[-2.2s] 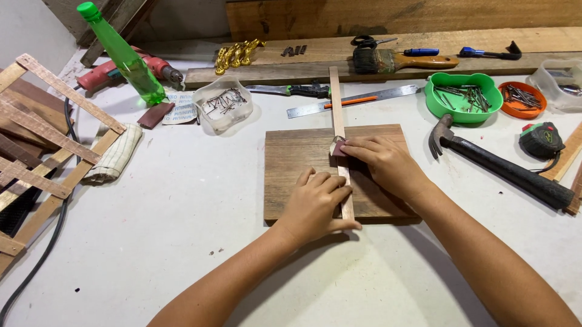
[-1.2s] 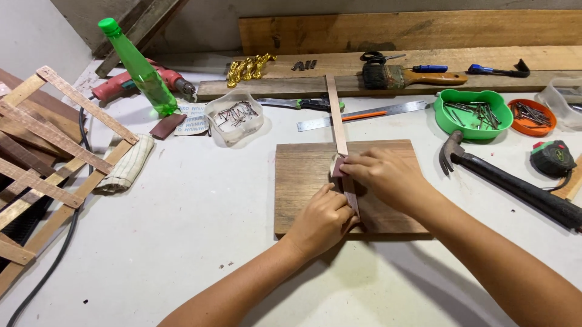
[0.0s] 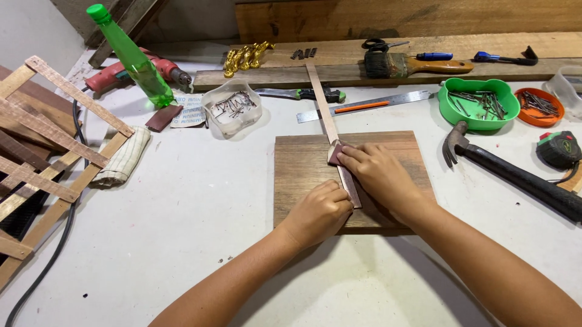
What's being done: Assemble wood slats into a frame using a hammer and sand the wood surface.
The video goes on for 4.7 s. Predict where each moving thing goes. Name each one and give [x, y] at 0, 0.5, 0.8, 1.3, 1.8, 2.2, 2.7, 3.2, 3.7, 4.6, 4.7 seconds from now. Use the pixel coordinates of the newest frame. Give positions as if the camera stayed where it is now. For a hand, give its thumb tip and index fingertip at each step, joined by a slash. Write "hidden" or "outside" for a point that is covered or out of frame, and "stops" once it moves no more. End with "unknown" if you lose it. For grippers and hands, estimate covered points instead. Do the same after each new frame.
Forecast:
long thin wood slat: [331, 134] [331, 136] [345, 135] [358, 156] [355, 163] [357, 160] [356, 165] [357, 190] [356, 198] [361, 206] [362, 209]
folded maroon sandpaper: [338, 154] [353, 136] [357, 139] [353, 155] [342, 141] [346, 165] [342, 137] [347, 165] [337, 132] [344, 131] [347, 124]
left hand: [349, 210]/[348, 207] [367, 184]/[343, 164] [346, 181]/[331, 147] [356, 201]/[353, 197] [350, 217]/[363, 206] [345, 224]/[363, 208] [346, 220]/[364, 211] [344, 213]/[361, 198] [344, 216]/[360, 202] [352, 214]/[365, 195] [354, 209]/[367, 193]
right hand: [357, 173]/[341, 153] [375, 150]/[360, 137] [385, 159]/[368, 141] [378, 175]/[364, 156] [362, 151]/[349, 141] [367, 179]/[355, 165] [361, 143]/[347, 134] [368, 174]/[354, 162] [359, 132]/[345, 125] [364, 131]/[350, 122] [368, 130]/[351, 119]

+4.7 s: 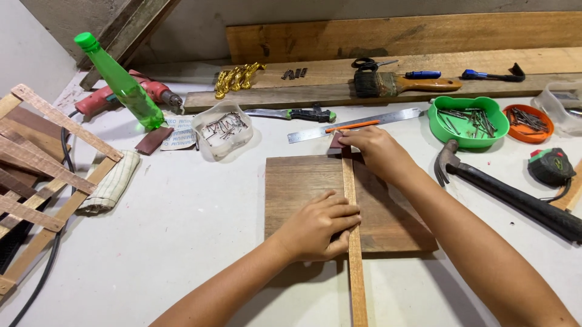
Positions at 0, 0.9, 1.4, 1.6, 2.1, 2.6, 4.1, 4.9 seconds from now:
long thin wood slat: [354, 234] [351, 230] [350, 224] [343, 202] [294, 178] [207, 179] [194, 172] [194, 172]
folded maroon sandpaper: [338, 141] [337, 138] [359, 167] [363, 168] [373, 168] stops
left hand: [346, 235]/[358, 218] [343, 219]/[352, 202] [337, 220]/[338, 203] [334, 218]/[323, 203] [275, 205]/[258, 190] [164, 205]/[152, 194] [300, 176]/[299, 163] outside
right hand: [359, 151]/[341, 140] [352, 144]/[341, 136] [376, 184]/[362, 170] [358, 203]/[353, 188] [299, 197]/[295, 184] [185, 185]/[175, 176] [341, 168]/[331, 149] outside

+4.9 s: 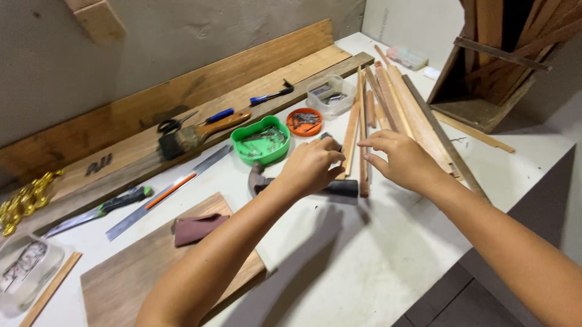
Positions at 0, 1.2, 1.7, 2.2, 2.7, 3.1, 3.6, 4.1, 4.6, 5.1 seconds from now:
pale thin wood slat: [393, 114] [393, 114] [389, 112] [394, 114] [394, 115] [400, 113] [401, 111] [338, 88] [257, 164] [167, 258]
left hand: [341, 170]/[341, 162] [387, 145]/[402, 126] [379, 143]/[393, 136] [379, 144]/[401, 128] [394, 131]/[387, 131] [399, 142]/[394, 134] [394, 142]/[387, 123] [356, 119]/[372, 98] [289, 169]/[291, 165] [173, 266]/[173, 252]
right hand: [367, 158]/[360, 144] [403, 138]/[403, 118] [402, 138]/[401, 123] [408, 132]/[415, 117] [402, 132]/[400, 122] [395, 131]/[401, 126] [404, 130]/[399, 127] [389, 129]/[378, 126] [311, 169]/[304, 163] [201, 253]/[195, 241]

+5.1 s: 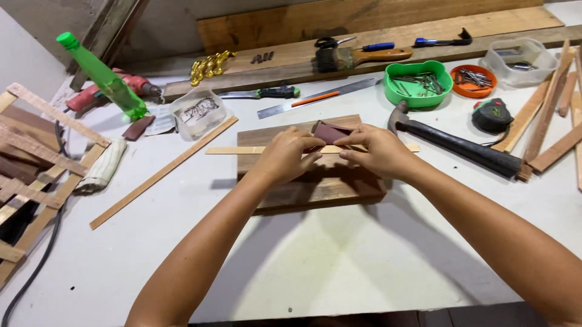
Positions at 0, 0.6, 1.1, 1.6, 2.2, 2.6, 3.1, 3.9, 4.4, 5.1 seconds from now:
folded maroon sandpaper: [331, 134] [320, 135] [315, 132] [315, 155] [366, 141] [314, 149] [363, 139] [362, 138] [281, 148] [320, 134]
pale thin wood slat: [312, 149] [275, 161] [270, 159] [270, 161] [276, 160] [270, 160] [272, 157] [290, 158] [299, 150] [293, 151]
left hand: [321, 155]/[323, 145] [303, 160]/[305, 153] [309, 169]/[309, 154] [305, 159]/[302, 150] [306, 160]/[302, 152] [304, 158]/[299, 151] [305, 160]/[300, 152] [322, 158]/[318, 151] [273, 160]/[271, 148] [268, 157]/[265, 153]
right hand: [343, 157]/[338, 146] [311, 158]/[310, 144] [317, 140]/[306, 123] [320, 157]/[307, 147] [375, 144]/[363, 137] [319, 152]/[303, 144] [370, 144]/[356, 134] [372, 143]/[360, 137] [293, 153]/[280, 145] [322, 142]/[308, 137]

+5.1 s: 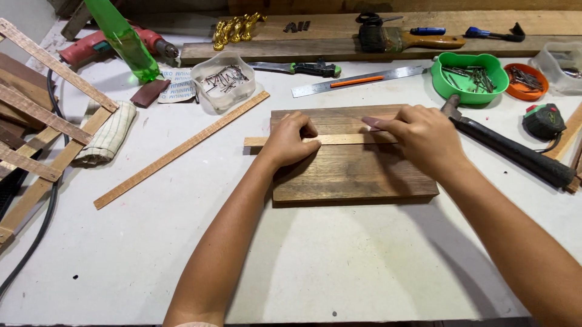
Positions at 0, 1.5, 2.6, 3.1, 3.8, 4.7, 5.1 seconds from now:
folded maroon sandpaper: [374, 123] [366, 124] [323, 122] [332, 131] [289, 134] [361, 113] [356, 118]
pale thin wood slat: [346, 139] [393, 135] [393, 131] [384, 130] [377, 132] [396, 132] [403, 141]
left hand: [316, 143]/[312, 137] [348, 150]/[340, 125] [303, 137]/[303, 126] [295, 143]/[292, 135] [281, 140]/[280, 130] [330, 142]/[328, 128] [330, 146]/[325, 137]
right hand: [386, 133]/[370, 126] [385, 135]/[372, 124] [339, 126]/[330, 121] [351, 138]/[338, 131] [308, 146]/[292, 135] [378, 124]/[372, 116] [374, 130]/[366, 119]

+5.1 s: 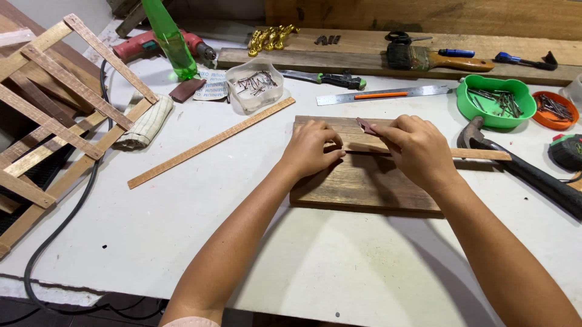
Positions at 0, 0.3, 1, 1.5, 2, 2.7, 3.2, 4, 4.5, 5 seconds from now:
folded maroon sandpaper: [366, 126] [320, 138] [350, 136] [354, 136] [409, 131] [375, 142] [435, 147] [462, 149] [479, 154] [503, 180]
pale thin wood slat: [411, 152] [401, 149] [388, 142] [411, 143] [415, 137] [394, 150] [385, 152] [403, 149] [390, 151] [397, 155]
left hand: [340, 152]/[336, 144] [308, 149]/[310, 139] [301, 151]/[301, 142] [343, 150]/[340, 139] [345, 147]/[341, 142] [355, 152]/[351, 141] [357, 154]/[351, 148] [411, 156]/[404, 150] [411, 158]/[403, 151] [381, 142]/[381, 113]
right hand: [383, 139]/[376, 128] [341, 148]/[333, 139] [373, 145]/[359, 139] [367, 146]/[359, 139] [420, 145]/[409, 135] [384, 155]/[374, 145] [442, 160]/[432, 152] [456, 163]/[447, 156] [473, 166]/[470, 156] [401, 145]/[403, 127]

